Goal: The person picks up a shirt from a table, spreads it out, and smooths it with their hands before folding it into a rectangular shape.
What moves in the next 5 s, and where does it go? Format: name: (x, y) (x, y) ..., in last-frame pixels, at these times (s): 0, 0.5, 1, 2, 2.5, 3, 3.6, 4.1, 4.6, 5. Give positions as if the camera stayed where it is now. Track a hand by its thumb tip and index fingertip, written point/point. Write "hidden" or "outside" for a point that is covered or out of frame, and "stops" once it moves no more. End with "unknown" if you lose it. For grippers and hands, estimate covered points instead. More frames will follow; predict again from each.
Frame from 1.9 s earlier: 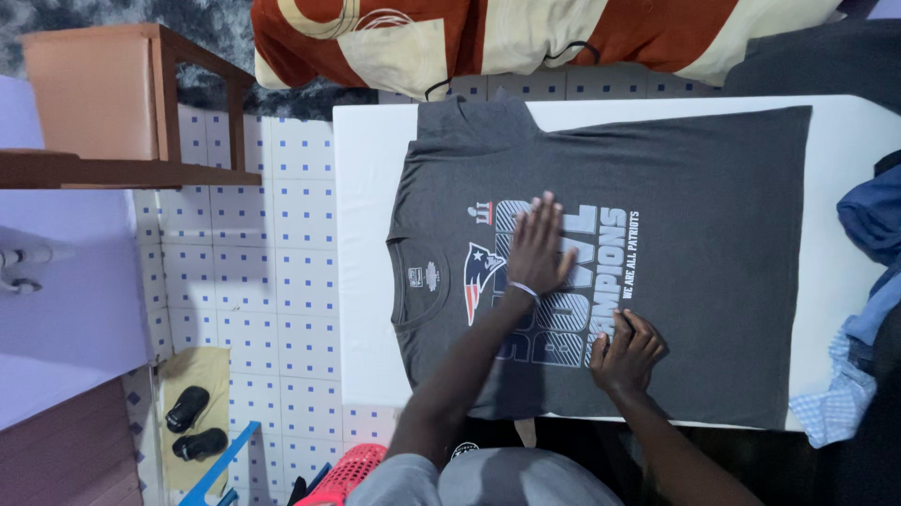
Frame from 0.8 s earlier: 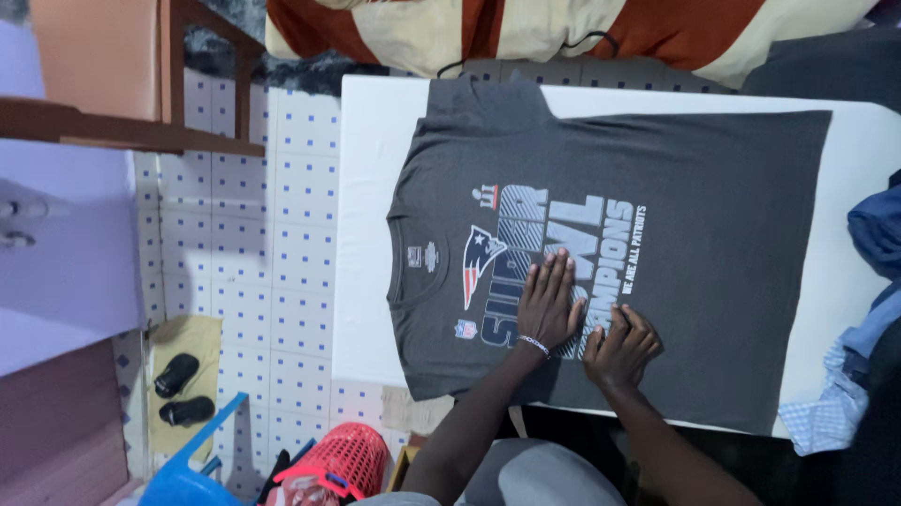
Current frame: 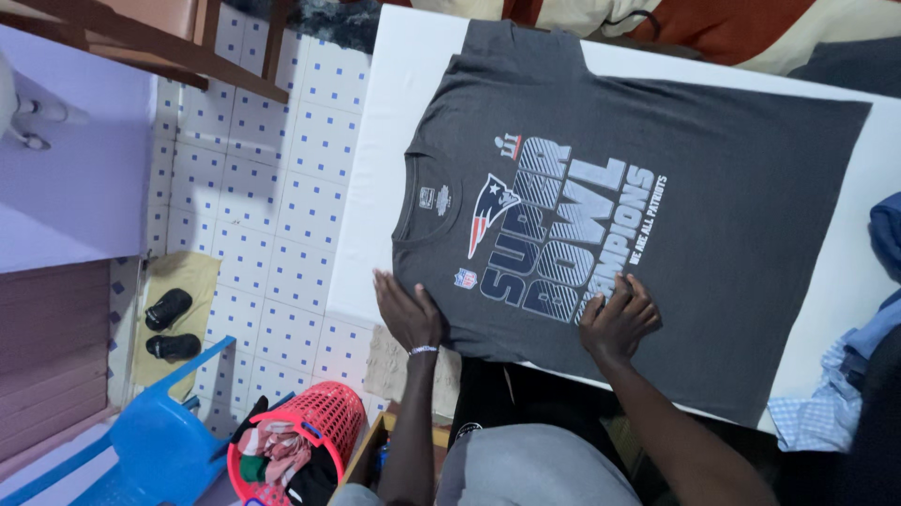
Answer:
dark gray Super Bowl T-shirt: (619, 228) (622, 221) (633, 224) (633, 224) (633, 224) (633, 224) (598, 203) (608, 205) stops
left hand: (418, 286)/(384, 270) (400, 311)/(396, 322) (497, 282)/(488, 258) (555, 367)/(572, 349) (574, 297)/(572, 255) (569, 298)/(576, 260) (568, 296)/(575, 256) (571, 292)/(573, 252) (577, 267)/(574, 226) (583, 268)/(582, 226)
right hand: (601, 296)/(620, 278) (602, 294)/(623, 273) (602, 299)/(623, 281) (567, 325)/(561, 293) (570, 417)/(560, 385) (692, 356)/(708, 335) (741, 403)/(753, 411) (711, 374)/(742, 371) (731, 348)/(773, 332) (680, 315)/(719, 291)

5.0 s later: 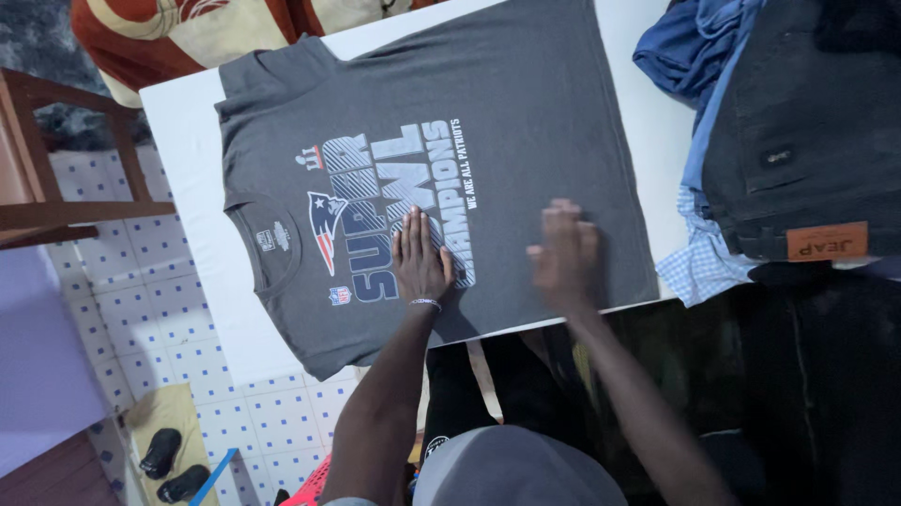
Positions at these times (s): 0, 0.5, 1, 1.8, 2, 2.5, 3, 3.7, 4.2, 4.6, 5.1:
right hand: (535, 248)/(552, 211) (593, 194)/(622, 155) (484, 179)/(495, 135) (489, 123)/(500, 75) (537, 60)/(557, 8) (529, 32)/outside (480, 63)/(485, 13) (404, 133)/(408, 80) (567, 82)/(604, 36) (413, 175)/(422, 125) (544, 128)/(577, 87)

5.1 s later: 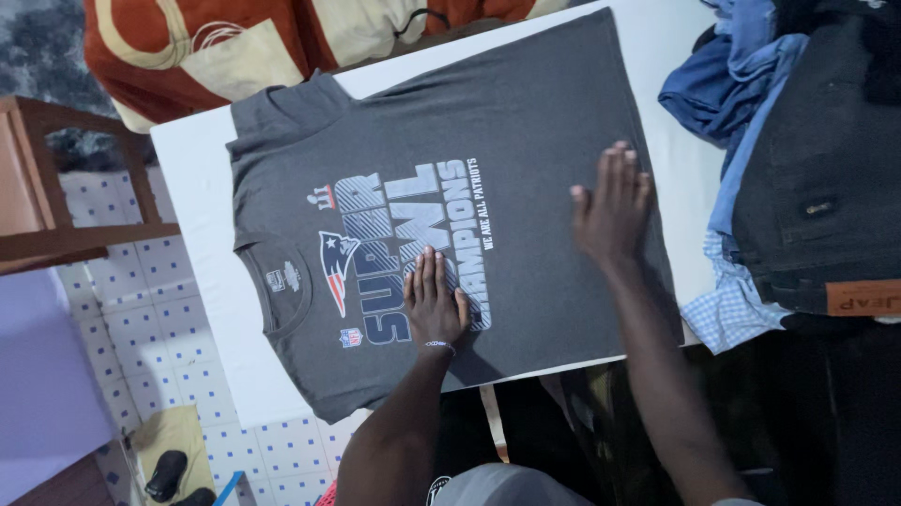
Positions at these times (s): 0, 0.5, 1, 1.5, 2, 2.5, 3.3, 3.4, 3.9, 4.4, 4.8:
left hand: (455, 290)/(434, 253) (458, 290)/(437, 254) (457, 290)/(436, 255) (456, 293)/(434, 256) (456, 291)/(434, 254) (461, 287)/(439, 251) (462, 292)/(439, 254) (462, 290)/(439, 254) (374, 313)/(333, 290) (342, 282)/(308, 262) (307, 266)/(266, 248)
right hand: (574, 188)/(610, 149) (469, 275)/(490, 231) (621, 271)/(664, 240) (498, 327)/(520, 287) (642, 335)/(678, 310) (511, 254)/(533, 219) (490, 241)/(509, 204) stops

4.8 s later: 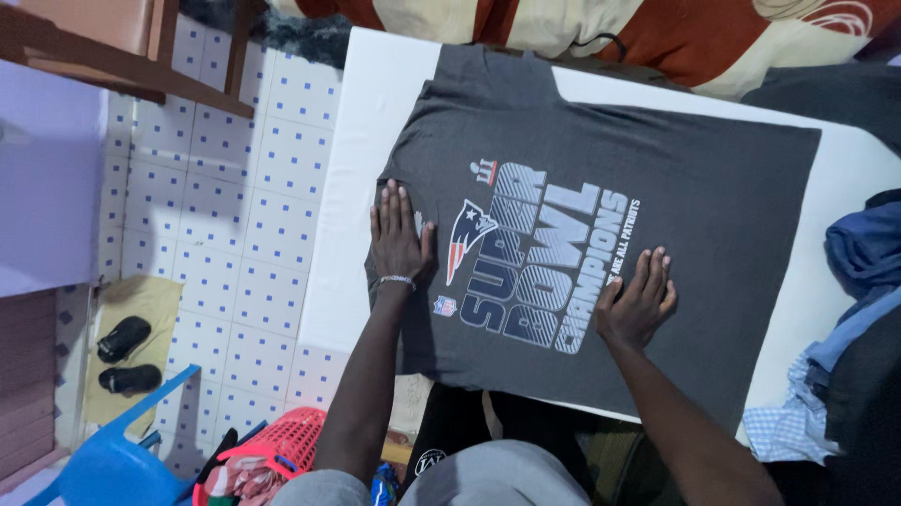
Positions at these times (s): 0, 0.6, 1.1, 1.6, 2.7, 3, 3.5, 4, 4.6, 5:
dark gray Super Bowl T-shirt: (593, 253) (593, 253) (593, 253) (593, 253) (571, 254) (576, 254) (579, 252) stops
left hand: (428, 222)/(397, 188) (526, 206)/(518, 159) (454, 148)/(426, 108) (645, 264)/(671, 231) (597, 91)/(586, 88) (601, 97)/(586, 90) (645, 103)/(640, 100) (654, 112)/(647, 104) (663, 108)/(661, 104) (679, 227)/(709, 200)

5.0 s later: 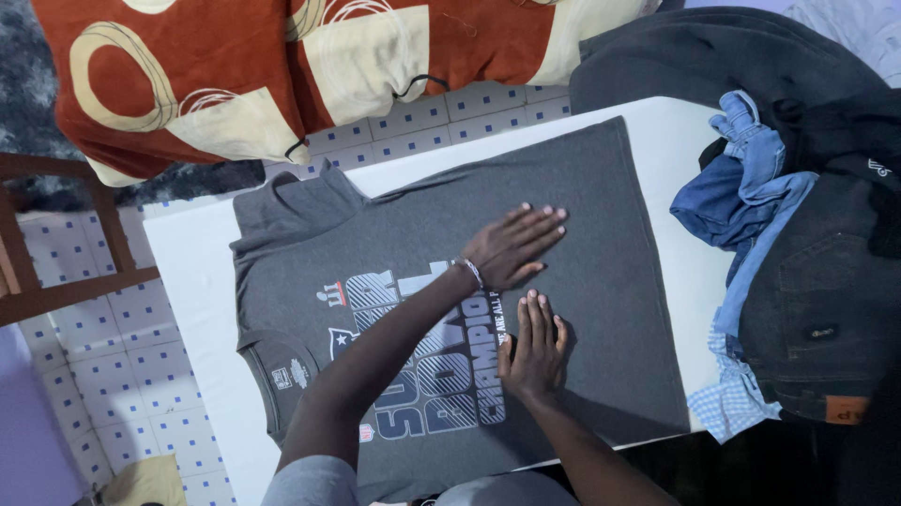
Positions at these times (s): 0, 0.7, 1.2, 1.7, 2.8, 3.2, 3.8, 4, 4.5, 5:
left hand: (544, 266)/(562, 227) (539, 190)/(533, 139) (565, 216)/(575, 171) (590, 214)/(605, 165) (418, 268)/(390, 224) (339, 298)/(290, 279) (400, 405)/(361, 380) (331, 443)/(286, 430) (350, 440)/(311, 420) (355, 445)/(327, 416)
right hand: (506, 338)/(526, 299) (505, 337)/(525, 298) (500, 334)/(519, 298) (495, 333)/(515, 295) (499, 340)/(518, 302) (504, 339)/(523, 301) (503, 344)/(521, 305) (500, 346)/(518, 307) (476, 350)/(489, 317) (391, 390)/(402, 348)

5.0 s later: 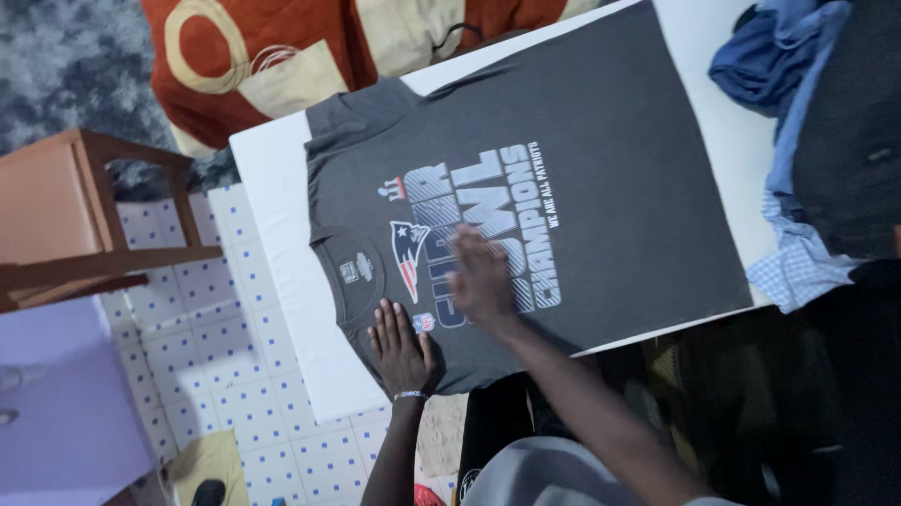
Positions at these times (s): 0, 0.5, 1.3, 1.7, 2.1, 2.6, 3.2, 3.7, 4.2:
left hand: (421, 332)/(394, 304) (417, 331)/(390, 304) (417, 340)/(390, 311) (424, 339)/(395, 313) (503, 371)/(502, 351) (501, 366)/(500, 353) (505, 370)/(502, 356) (504, 372)/(500, 355) (505, 365)/(497, 350)
right hand: (455, 273)/(463, 233) (687, 256)/(726, 226) (650, 296)/(682, 266) (715, 310)/(734, 290) (731, 294)/(740, 292) (735, 288)/(745, 286) (675, 275)/(696, 249) (687, 304)/(725, 273) (680, 310)/(721, 276)

